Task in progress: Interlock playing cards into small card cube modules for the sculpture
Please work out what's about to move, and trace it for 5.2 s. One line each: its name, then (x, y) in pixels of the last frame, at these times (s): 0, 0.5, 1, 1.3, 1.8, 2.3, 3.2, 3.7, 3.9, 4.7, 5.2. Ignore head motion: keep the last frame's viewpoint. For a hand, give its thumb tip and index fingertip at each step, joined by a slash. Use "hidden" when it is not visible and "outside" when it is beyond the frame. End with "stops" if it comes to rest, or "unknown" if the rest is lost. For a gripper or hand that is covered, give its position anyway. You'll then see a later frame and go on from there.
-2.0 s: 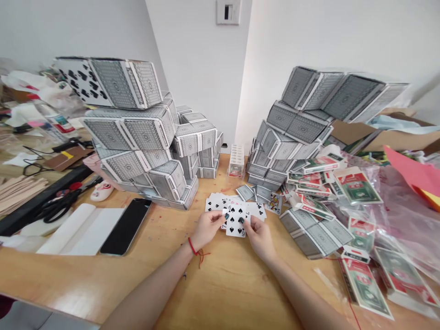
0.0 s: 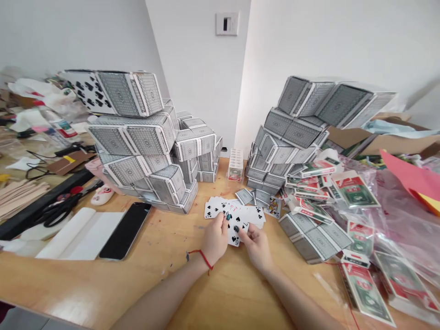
left hand: (227, 219)/(227, 228) (229, 219)/(227, 234) (226, 218)/(224, 232) (223, 217)/(224, 229) (236, 232)/(240, 223) (236, 235)/(241, 224) (226, 226)/(228, 225) (234, 233)/(234, 240) (231, 230)/(230, 240) (238, 233)/(242, 223) (238, 224)/(240, 225)

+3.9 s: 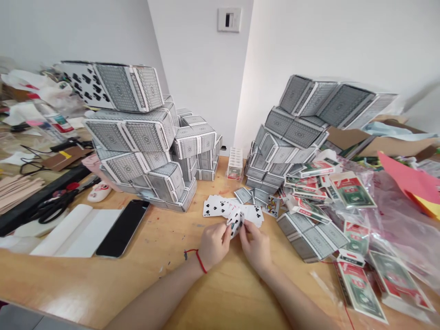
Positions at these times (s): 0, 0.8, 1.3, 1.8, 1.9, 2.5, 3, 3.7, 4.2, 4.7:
pair of playing cards (card module): (235, 223) (230, 228) (227, 231) (232, 227) (232, 228) (231, 229) (233, 228) (234, 227) (233, 233) (231, 239)
left hand: (230, 228)/(228, 238) (236, 231)/(240, 222) (237, 223)/(239, 224) (228, 220)/(232, 210) (228, 220)/(232, 210) (225, 218)/(228, 218) (226, 221)/(230, 213) (226, 221)/(230, 214) (227, 222)/(232, 220) (225, 227)/(230, 231)
right hand: (241, 227)/(238, 223) (236, 228)/(237, 234) (232, 234)/(229, 227) (237, 227)/(240, 218) (239, 225)/(240, 220) (239, 223)/(239, 223) (240, 223)/(241, 221) (241, 223)/(239, 217) (240, 225)/(239, 222) (239, 223)/(237, 231)

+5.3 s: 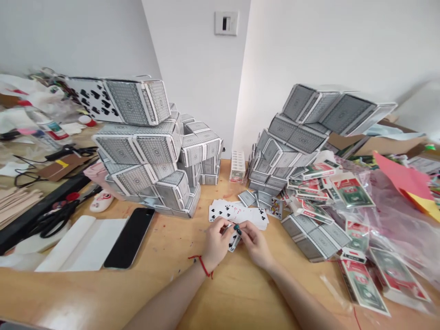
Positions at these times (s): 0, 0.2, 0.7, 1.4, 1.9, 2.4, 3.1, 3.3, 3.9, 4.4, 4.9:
pair of playing cards (card module): (234, 237) (230, 233) (224, 208) (228, 223) (231, 222) (229, 224) (227, 230) (226, 232) (227, 231) stops
left hand: (233, 227)/(232, 232) (228, 223)/(228, 230) (221, 213)/(220, 212) (221, 216)/(227, 214) (224, 218)/(227, 214) (224, 220)/(229, 213) (220, 222)/(225, 226) (221, 224)/(227, 225) (226, 220)/(229, 223) (226, 220)/(227, 226) (222, 217)/(225, 223)
right hand: (239, 230)/(237, 233) (234, 226)/(233, 231) (233, 210)/(235, 213) (234, 220)/(235, 226) (235, 219)/(236, 218) (235, 221)/(237, 219) (235, 220)/(230, 222) (229, 224)/(228, 228) (230, 224)/(230, 228) (228, 225)/(229, 231) (228, 227)/(226, 227)

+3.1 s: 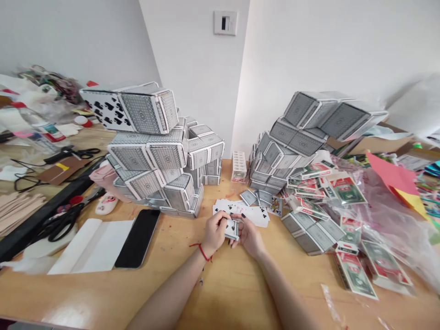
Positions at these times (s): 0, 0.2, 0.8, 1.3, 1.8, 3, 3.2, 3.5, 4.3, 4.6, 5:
pair of playing cards (card module): (232, 228) (231, 230) (232, 229) (232, 226) (231, 226) (233, 225) (233, 224) (233, 215) (235, 221) (233, 223) (232, 226)
left hand: (225, 221)/(230, 224) (226, 222)/(232, 223) (230, 219)/(233, 222) (230, 219)/(231, 224) (226, 216)/(229, 221) (226, 221)/(232, 215) (223, 220)/(226, 215) (217, 217)/(217, 207) (229, 234)/(229, 234) (228, 234)/(228, 236) (228, 236)/(227, 239)
right hand: (240, 219)/(234, 220) (234, 223)/(233, 226) (235, 223)/(234, 226) (233, 223)/(234, 229) (233, 226)/(231, 225) (237, 225)/(234, 224) (240, 222)/(235, 220) (242, 220)/(237, 213) (240, 222)/(237, 210) (236, 226)/(234, 212) (234, 228)/(233, 215)

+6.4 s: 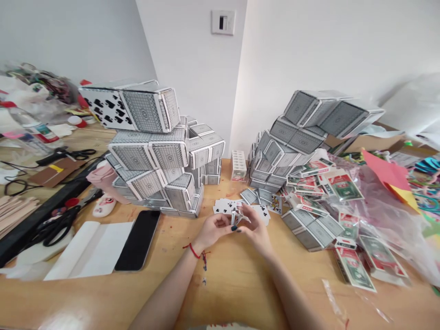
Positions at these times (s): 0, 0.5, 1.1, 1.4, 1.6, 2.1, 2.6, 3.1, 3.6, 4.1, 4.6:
pair of playing cards (card module): (236, 218) (237, 220) (236, 219) (236, 219) (236, 219) (236, 221) (233, 216) (234, 219) (232, 226) (234, 233) (235, 234)
left hand: (236, 230)/(228, 228) (237, 235)/(236, 212) (232, 229)/(232, 210) (230, 228)/(233, 210) (230, 228)/(234, 210) (230, 229)/(238, 213) (227, 225)/(231, 208) (231, 227)/(233, 210) (231, 220)/(229, 226) (234, 223)/(236, 227) (235, 223)/(234, 233)
right hand: (239, 228)/(243, 206) (242, 228)/(245, 203) (241, 220)/(236, 218) (241, 220)/(236, 221) (241, 219)/(238, 223) (241, 220)/(239, 224) (235, 225)/(233, 215) (240, 223)/(237, 225) (232, 231)/(233, 227) (238, 222)/(232, 229) (238, 226)/(236, 239)

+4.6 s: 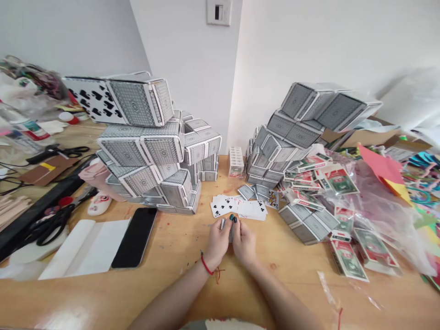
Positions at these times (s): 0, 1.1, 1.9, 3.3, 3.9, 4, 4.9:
pair of playing cards (card module): (232, 229) (232, 230) (232, 231) (234, 214) (258, 191) stops
spade playing card: (221, 209) (221, 209) (221, 209) (221, 209) (221, 209) (222, 205) (239, 215)
left hand: (232, 219)/(231, 228) (230, 220)/(228, 232) (228, 219)/(229, 234) (230, 219)/(224, 230) (225, 218)/(227, 218) (224, 218)/(227, 211) (230, 224)/(238, 221)
right hand: (235, 222)/(233, 234) (237, 219)/(235, 231) (237, 217)/(234, 237) (237, 215)/(237, 223) (258, 206)/(259, 202) (258, 206)/(259, 201) (243, 212)/(237, 221)

